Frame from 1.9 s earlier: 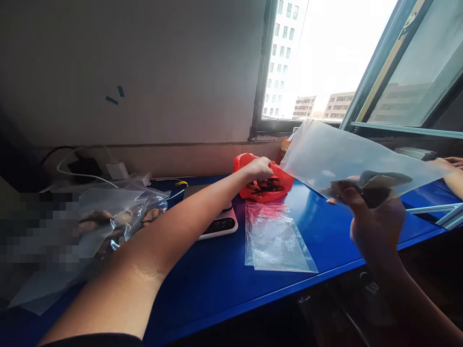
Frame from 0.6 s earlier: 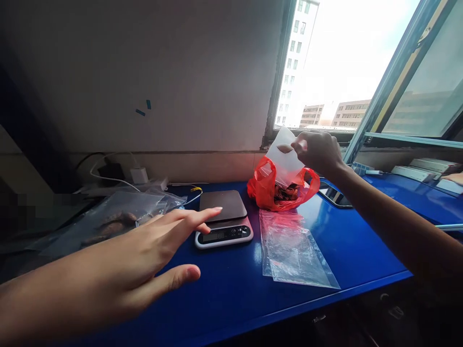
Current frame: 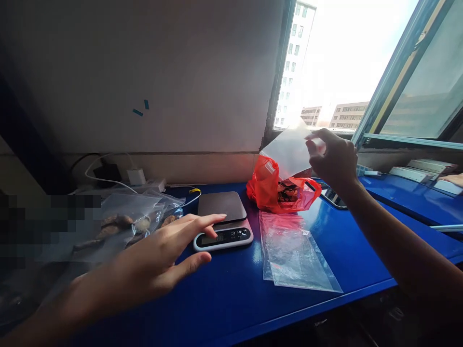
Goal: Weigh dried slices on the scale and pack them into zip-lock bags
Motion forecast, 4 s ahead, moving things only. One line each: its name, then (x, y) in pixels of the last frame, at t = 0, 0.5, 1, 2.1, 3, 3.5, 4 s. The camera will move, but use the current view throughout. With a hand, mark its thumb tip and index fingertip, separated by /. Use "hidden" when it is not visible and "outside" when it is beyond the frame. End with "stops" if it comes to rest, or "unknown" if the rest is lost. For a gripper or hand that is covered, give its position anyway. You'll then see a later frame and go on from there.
clear zip-lock bag: (289, 152) (211, 209) (209, 331) (246, 323) (238, 329) (222, 284) (223, 261)
left hand: (206, 257)/(224, 223) (175, 199)/(179, 195) (221, 258)/(196, 265) (211, 249)/(206, 255) (208, 245)/(204, 254) (188, 227)/(182, 237) (183, 220)/(180, 231)
right hand: (313, 140)/(311, 138) (238, 209)/(236, 204) (218, 245)/(221, 225) (221, 249)/(208, 240) (221, 244)/(207, 232) (241, 219)/(241, 208) (258, 194)/(265, 190)

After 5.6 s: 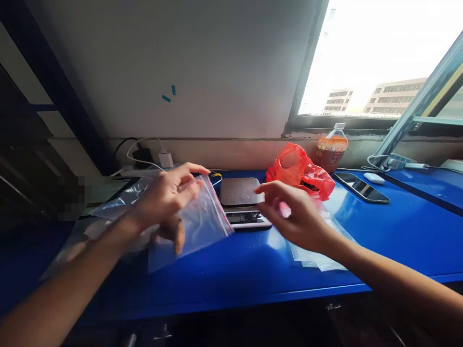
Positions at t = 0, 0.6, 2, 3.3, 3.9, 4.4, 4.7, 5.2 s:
clear zip-lock bag with red seal: (187, 222) (206, 250) (207, 260) (204, 253) (203, 256) (202, 266) (195, 279) (202, 290)
portion of dried brown slices: (171, 233) (188, 261) (189, 267) (186, 263) (186, 268) (187, 276) (185, 288) (204, 301)
left hand: (201, 185)/(206, 175) (229, 216)/(239, 207) (232, 223)/(241, 224) (228, 219)/(230, 229) (232, 227)/(234, 233) (228, 227)/(233, 224) (223, 232)/(228, 232) (222, 227)/(217, 226)
right hand: (261, 206)/(257, 198) (240, 230)/(239, 209) (237, 236)/(232, 206) (232, 237)/(232, 204) (235, 242)/(236, 207) (242, 239)/(239, 243) (239, 238)/(234, 242) (232, 244)/(239, 237)

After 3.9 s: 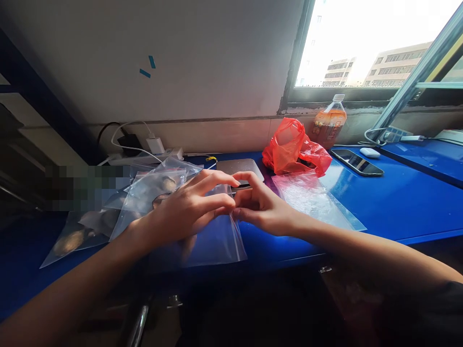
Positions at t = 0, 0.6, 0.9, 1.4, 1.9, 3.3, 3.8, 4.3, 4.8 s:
clear zip-lock bag with red seal: (199, 234) (199, 243) (194, 255) (201, 264) (219, 271) (294, 92) outside (416, 146) (361, 140)
red plastic bag of dried slices: (294, 151) (294, 151) (294, 151) (294, 151) (294, 151) (294, 151) (295, 146) (307, 145) (308, 148)
portion of dried brown slices: (182, 246) (185, 253) (185, 264) (204, 273) (229, 288) (297, 141) outside (414, 171) (390, 149)
left hand: (227, 205)/(230, 210) (223, 207)/(228, 203) (219, 211)/(224, 211) (217, 207)/(212, 206) (216, 224)/(197, 222) (243, 1)/(231, 36) (319, 160)/(334, 150) (342, 120)/(356, 122) (379, 108)/(376, 110)
right hand: (231, 218)/(230, 186) (238, 216)/(235, 220) (235, 215)/(230, 219) (227, 221)/(234, 215) (231, 237)/(242, 223) (288, 199)/(269, 190) (416, 168)/(437, 162) (384, 177)/(387, 174) (370, 157)/(370, 150)

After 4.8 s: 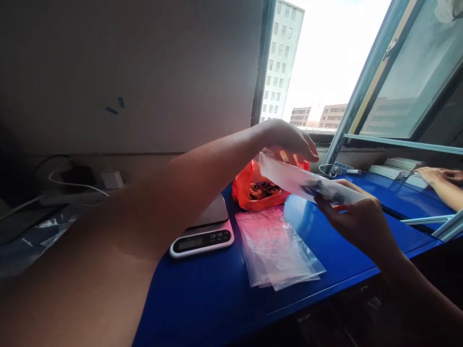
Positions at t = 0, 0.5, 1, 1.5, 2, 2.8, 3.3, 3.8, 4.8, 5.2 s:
clear zip-lock bag with red seal: (307, 183) (279, 169) (280, 157) (183, 188) (168, 223) (198, 311) (201, 296) (214, 323) (184, 296) (169, 279)
portion of dried brown slices: (329, 192) (280, 177) hidden hidden hidden hidden hidden hidden hidden hidden
left hand: (314, 160)/(315, 158) (189, 180)/(197, 176) (159, 223)/(175, 212) (157, 192)/(172, 184) (156, 199)/(155, 205) (180, 247)/(171, 259) (175, 242)/(166, 251) (189, 252)/(187, 256) (156, 239)/(159, 243) (139, 232)/(141, 234)
right hand: (316, 198)/(316, 192) (301, 165)/(293, 148) (300, 144)/(299, 140) (235, 164)/(235, 169) (225, 191)/(231, 206) (225, 224)/(221, 209) (223, 220)/(219, 210) (198, 251)/(184, 243) (216, 220)/(211, 205) (231, 201)/(231, 189)

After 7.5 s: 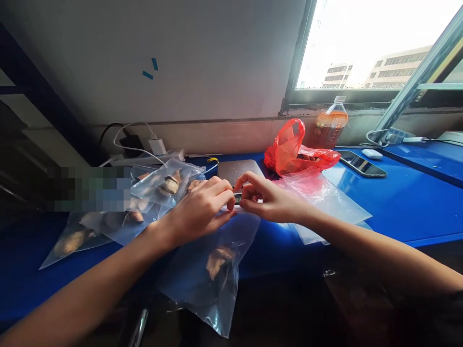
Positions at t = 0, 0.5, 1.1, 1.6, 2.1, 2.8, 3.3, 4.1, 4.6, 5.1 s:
clear zip-lock bag with red seal: (210, 265) (208, 258) (208, 257) (207, 267) (215, 254) (211, 240) (240, 130) (416, 87) (450, 124) (337, 143)
red plastic bag of dried slices: (297, 153) (297, 153) (297, 153) (297, 153) (297, 153) (297, 153) (297, 153) (297, 153) (307, 148) (309, 146)
portion of dried brown slices: (219, 262) (220, 263) (219, 258) (215, 272) (228, 244) (215, 241) (254, 165) (397, 127) (449, 163) (366, 151)
left hand: (233, 208)/(229, 210) (227, 206)/(226, 208) (229, 204)/(229, 208) (232, 212)/(234, 214) (226, 203)/(228, 208) (219, 191)/(217, 192) (210, 79)/(205, 84) (374, 42)/(372, 48) (314, 139)/(318, 140) (326, 117)/(328, 117)

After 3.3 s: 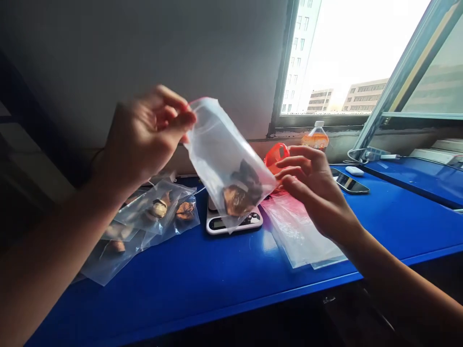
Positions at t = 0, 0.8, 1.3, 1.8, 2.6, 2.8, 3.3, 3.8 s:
clear zip-lock bag with red seal: (226, 162) (356, 131) (401, 156) (315, 168) (293, 143) (298, 137) (231, 207) (234, 188)
red plastic bag of dried slices: (282, 164) (282, 164) (294, 171) stops
portion of dried brown slices: (242, 191) (357, 159) (410, 189) (343, 175) hidden hidden hidden hidden
left hand: (199, 119)/(194, 122) (334, 91)/(333, 94) (300, 162)/(304, 162) (308, 143)/(309, 142) (234, 184)/(232, 183) (239, 184)/(237, 179) (220, 191)/(214, 201) (212, 188)/(215, 197)
right hand: (281, 182)/(285, 159) (365, 162)/(356, 151) (396, 191)/(424, 179) (342, 175)/(342, 162) (289, 128)/(294, 133) (312, 96)/(305, 99) (249, 166)/(253, 184) (267, 162)/(263, 167)

